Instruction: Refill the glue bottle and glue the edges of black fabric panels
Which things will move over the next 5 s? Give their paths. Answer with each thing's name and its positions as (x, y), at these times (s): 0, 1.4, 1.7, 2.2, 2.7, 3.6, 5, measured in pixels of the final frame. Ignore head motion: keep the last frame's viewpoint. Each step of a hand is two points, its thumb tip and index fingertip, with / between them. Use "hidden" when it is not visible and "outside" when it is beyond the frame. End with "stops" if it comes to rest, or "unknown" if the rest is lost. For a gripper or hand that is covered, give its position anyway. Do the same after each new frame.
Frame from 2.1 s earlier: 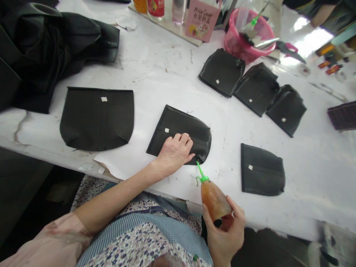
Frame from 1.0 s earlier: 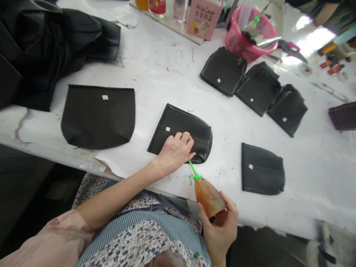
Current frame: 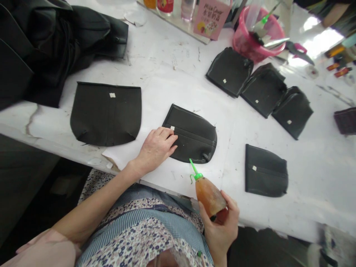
amber glue bottle with green nozzle: (210, 197) (196, 188) (192, 185) (182, 179) (177, 175) (189, 180) (233, 193)
black fabric panel with white sticker: (189, 135) (189, 135) (188, 135) (187, 134) (187, 134) (190, 134) (216, 138)
left hand: (174, 144)/(177, 138) (166, 135)/(171, 134) (159, 132)/(166, 129) (160, 130)/(163, 128) (160, 128)/(163, 128) (162, 131)/(165, 131) (189, 143)/(195, 138)
right hand: (201, 201)/(221, 192) (188, 193)/(207, 181) (185, 191)/(202, 179) (177, 186)/(193, 171) (172, 183)/(186, 167) (184, 188)/(199, 174) (246, 200)/(235, 192)

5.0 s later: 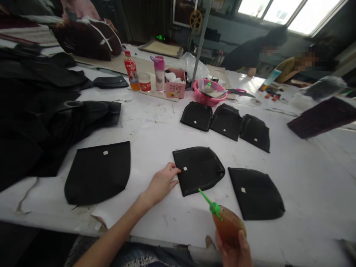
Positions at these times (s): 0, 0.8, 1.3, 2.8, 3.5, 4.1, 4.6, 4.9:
amber glue bottle with green nozzle: (227, 225) (214, 214) (207, 208) (203, 207) (193, 178) (190, 175) (190, 178) (192, 185)
black fabric panel with white sticker: (199, 169) (205, 153) stops
black fabric panel with white sticker: (99, 173) (99, 173) (98, 168) (140, 193) (140, 189) stops
left hand: (177, 179)/(181, 173) (186, 172)/(187, 162) (128, 178)/(120, 164) (157, 161)/(155, 160) (160, 193)/(158, 173) stops

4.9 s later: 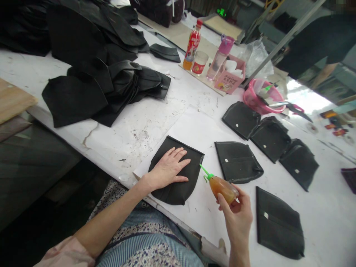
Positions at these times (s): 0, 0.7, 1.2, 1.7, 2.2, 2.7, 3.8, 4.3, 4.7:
amber glue bottle with green nozzle: (222, 189) (222, 195) (221, 202) (220, 210) (218, 211) (219, 214) (217, 225) (217, 227) (217, 229)
left hand: (188, 179)/(190, 160) (188, 179)/(190, 161) (188, 179)/(189, 160) (187, 178)/(189, 160) (184, 197)/(185, 185) (183, 201)/(186, 188) stops
right hand: (219, 193)/(231, 185) (218, 202)/(231, 191) (218, 208)/(230, 197) (216, 217)/(229, 205) (214, 218)/(227, 206) (214, 222)/(227, 209) (214, 233)/(226, 218) (214, 235)/(225, 221) (214, 236)/(225, 222)

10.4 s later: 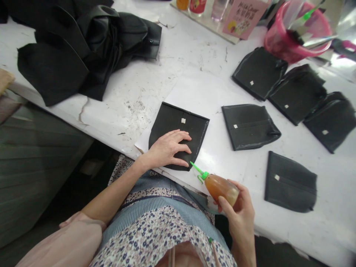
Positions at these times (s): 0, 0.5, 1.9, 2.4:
amber glue bottle with green nozzle: (221, 188) (221, 189) (227, 178) (223, 167)
right hand: (220, 192)/(229, 182) (219, 194)/(228, 183) (236, 180)/(225, 169) (232, 169)/(222, 159)

